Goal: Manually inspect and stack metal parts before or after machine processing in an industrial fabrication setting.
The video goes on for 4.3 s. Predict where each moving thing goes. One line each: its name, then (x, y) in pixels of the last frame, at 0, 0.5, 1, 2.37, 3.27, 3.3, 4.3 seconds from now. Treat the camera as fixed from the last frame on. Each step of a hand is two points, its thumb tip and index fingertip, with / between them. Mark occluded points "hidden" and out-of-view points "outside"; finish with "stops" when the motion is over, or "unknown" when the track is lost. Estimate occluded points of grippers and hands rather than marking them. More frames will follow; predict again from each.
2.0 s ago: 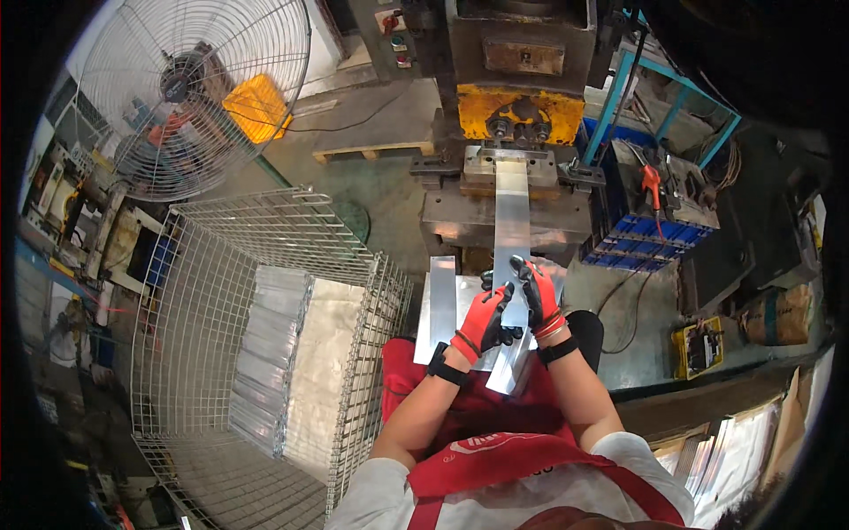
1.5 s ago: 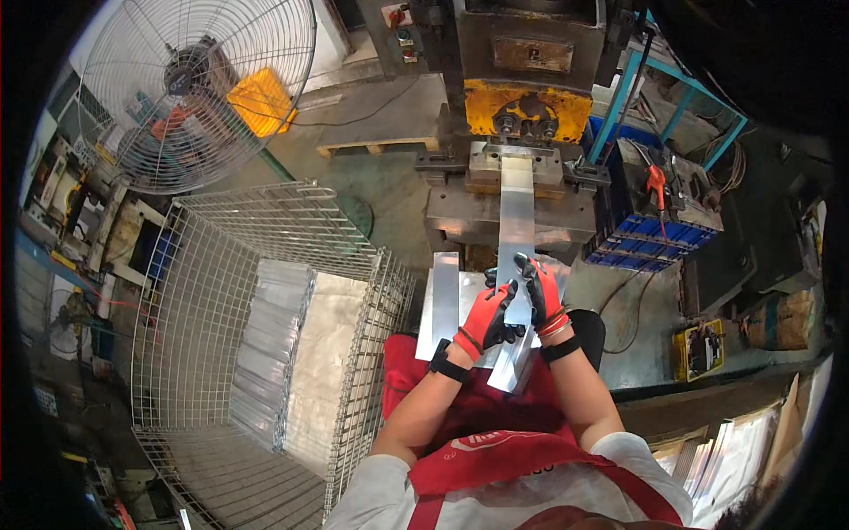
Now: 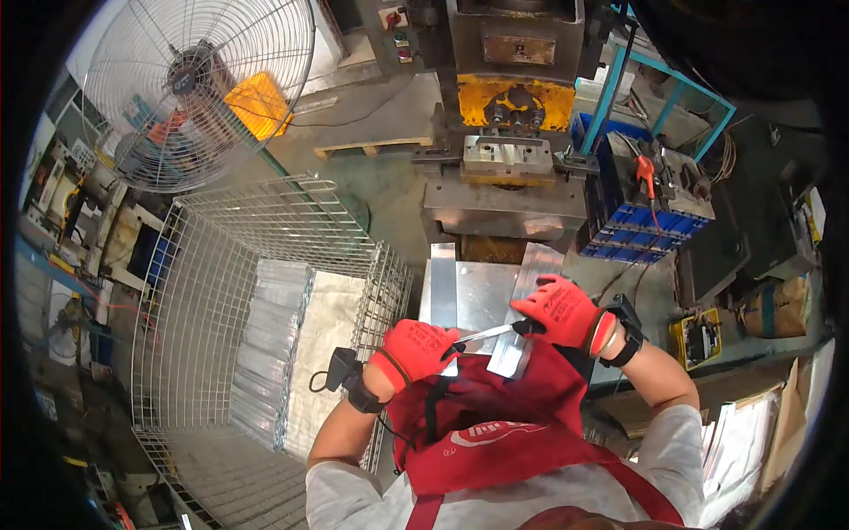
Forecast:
long aluminium strip: (488, 333) (517, 271) (509, 222) stops
left hand: (455, 353)/(452, 337) (433, 292)/(417, 264) (501, 282)/(523, 284) (505, 274)/(517, 279) stops
right hand: (531, 336)/(517, 301) (524, 281)/(527, 275) (516, 207)/(515, 214) (515, 224)/(511, 233) (515, 222)/(511, 230) (515, 223)/(511, 233) (523, 221)/(514, 220)

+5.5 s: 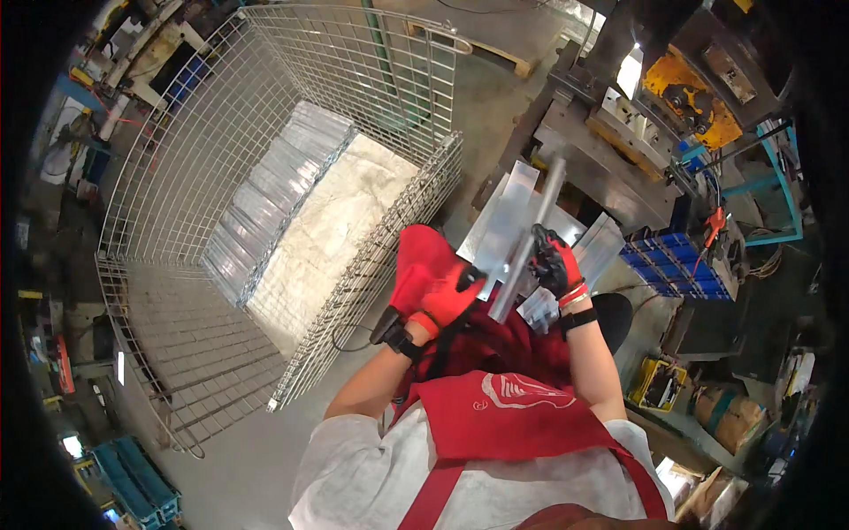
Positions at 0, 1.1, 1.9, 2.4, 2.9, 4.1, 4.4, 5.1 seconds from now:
long aluminium strip: (529, 240) (563, 236) (566, 221) (562, 219) (565, 218) (545, 253) (551, 251) (558, 250)
small stack of aluminium strips: (504, 228) (566, 240) (561, 220) (557, 219) (560, 217) (548, 254) (555, 251) (562, 250)
left hand: (479, 284)/(478, 277) (502, 294)/(501, 260) (532, 270)/(536, 216) (529, 270)/(537, 219) (522, 270)/(533, 226) (524, 258)/(569, 291) (533, 243)/(575, 275) (536, 264)/(581, 282)
right hand: (537, 246)/(531, 243) (595, 209)/(581, 193) (551, 255)/(575, 172) (546, 247)/(565, 186) (545, 237)/(566, 186) (627, 175)/(574, 142) (612, 181)/(562, 155) (613, 184)/(566, 156)

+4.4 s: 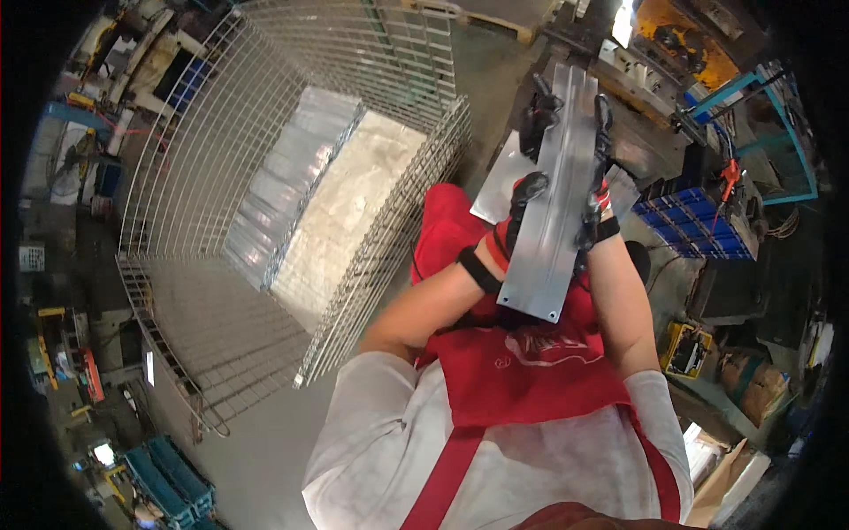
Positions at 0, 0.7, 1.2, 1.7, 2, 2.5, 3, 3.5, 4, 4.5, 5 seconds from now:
long aluminium strip: (557, 192) (564, 191) (559, 195) (554, 195) (552, 196) (469, 117) (499, 110) (513, 184) (558, 196) (510, 192) (517, 216)
small stack of aluminium strips: (562, 193) (569, 192) (565, 196) (560, 197) (558, 197) (469, 117) (499, 110) (513, 184) (558, 196) (510, 192) (516, 223)
left hand: (539, 186)/(585, 217) (541, 203)/(591, 222) (529, 199)/(590, 229) (548, 207)/(583, 228) (527, 199)/(589, 234) (504, 166)/(509, 151) (539, 204)/(537, 171) (512, 184)/(515, 91) (559, 250)/(585, 164) (498, 228)/(507, 130) (434, 265)/(487, 159)
right hand: (611, 120)/(557, 96) (612, 123)/(563, 100) (617, 128)/(568, 103) (612, 121)/(566, 100) (608, 122)/(563, 102) (562, 241)/(544, 193) (535, 263)/(532, 213) (551, 290)/(549, 251) (527, 233)/(530, 195) (554, 254)/(557, 206) (627, 275)/(640, 219)

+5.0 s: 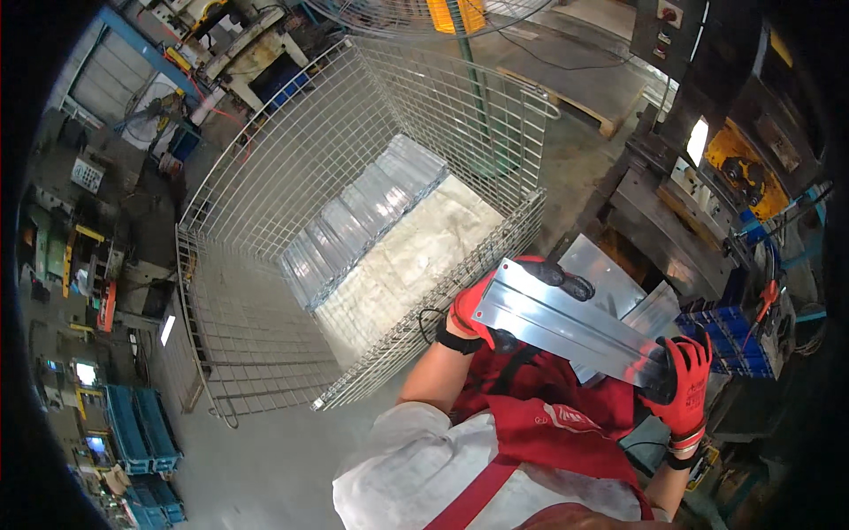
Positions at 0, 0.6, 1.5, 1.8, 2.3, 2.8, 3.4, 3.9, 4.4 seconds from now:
long aluminium strip: (568, 326) (540, 333) (647, 334) (704, 333) (569, 283) (550, 279) (601, 281) (616, 316) (585, 293)
small stack of aluminium strips: (565, 331) (537, 337) (647, 334) (704, 333) (569, 283) (550, 279) (601, 281) (616, 316) (585, 293)
left hand: (492, 355)/(558, 279) (508, 344)/(552, 270) (408, 268)/(447, 225) (512, 310)/(563, 250) (504, 272)/(563, 241) (490, 274)/(566, 242) (575, 273)/(592, 277) (572, 302)/(574, 306) (559, 295)/(546, 291)
right hand: (647, 390)/(671, 343) (652, 401)/(677, 350) (626, 391)/(693, 319) (603, 380)/(673, 309) (596, 399)/(672, 323) (593, 407)/(652, 336) (616, 382)/(649, 336) (582, 354)/(574, 358) (584, 353)/(580, 344)

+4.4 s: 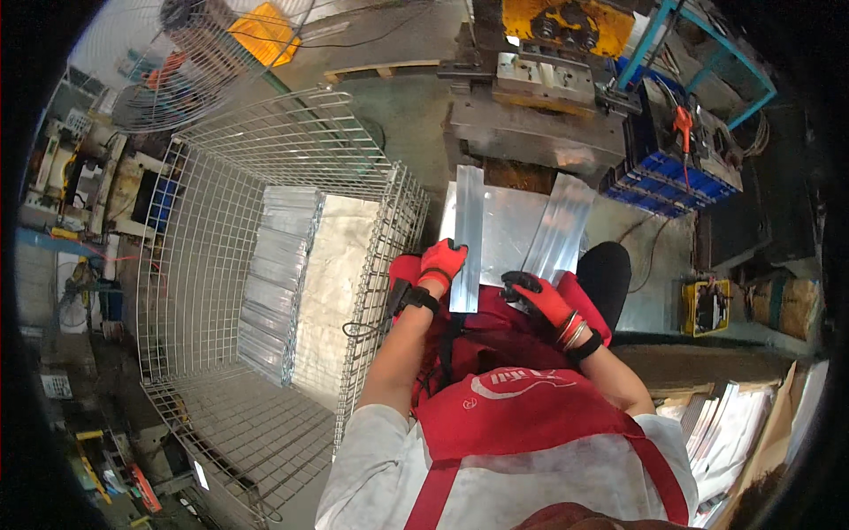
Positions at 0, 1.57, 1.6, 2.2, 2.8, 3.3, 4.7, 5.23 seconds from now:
long aluminium strip: (467, 238) (478, 217) stops
small stack of aluminium strips: (467, 238) (478, 217) stops
long aluminium strip: (557, 236) (559, 246) (558, 247) (543, 194) (542, 157) stops
left hand: (466, 247)/(452, 250) (531, 292)/(521, 264) (530, 291)/(520, 264) (524, 254)/(524, 235) (542, 223)/(542, 212) (531, 204)/(537, 222) (536, 204)/(542, 217) (542, 195)/(552, 208)
right hand: (514, 288)/(507, 281) (561, 281)/(556, 266) (561, 281)/(556, 267) (561, 204)/(550, 196) (555, 154)/(546, 151) (551, 153)/(550, 163) (548, 145)/(554, 160) (551, 153)/(553, 170)

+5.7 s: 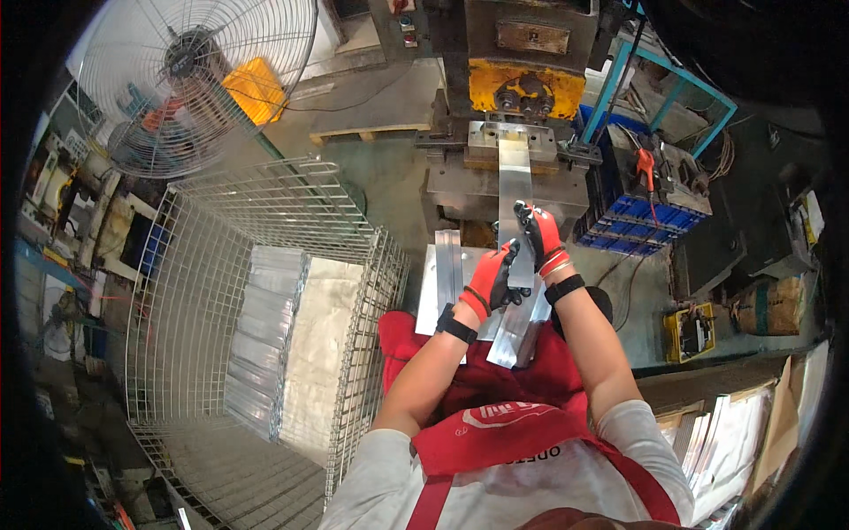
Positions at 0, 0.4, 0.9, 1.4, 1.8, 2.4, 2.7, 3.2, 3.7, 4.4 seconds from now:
long aluminium strip: (516, 212) (512, 213) (511, 219) (512, 213) (494, 298) (523, 251) (514, 215) stops
left hand: (525, 270)/(522, 253) (523, 277)/(512, 255) (523, 297)/(514, 251) (515, 292)/(509, 260) (470, 315)/(464, 301) (454, 265)/(439, 243) (503, 274)/(527, 280) (510, 253)/(528, 260) stops
right hand: (520, 206)/(521, 221) (517, 210)/(519, 225) (518, 211)/(513, 219) (513, 215)/(511, 222) (531, 302)/(517, 265) (526, 244)/(528, 243) (522, 195)/(525, 206) (520, 196)/(512, 190) (516, 203)/(508, 201) (519, 200)/(510, 200)

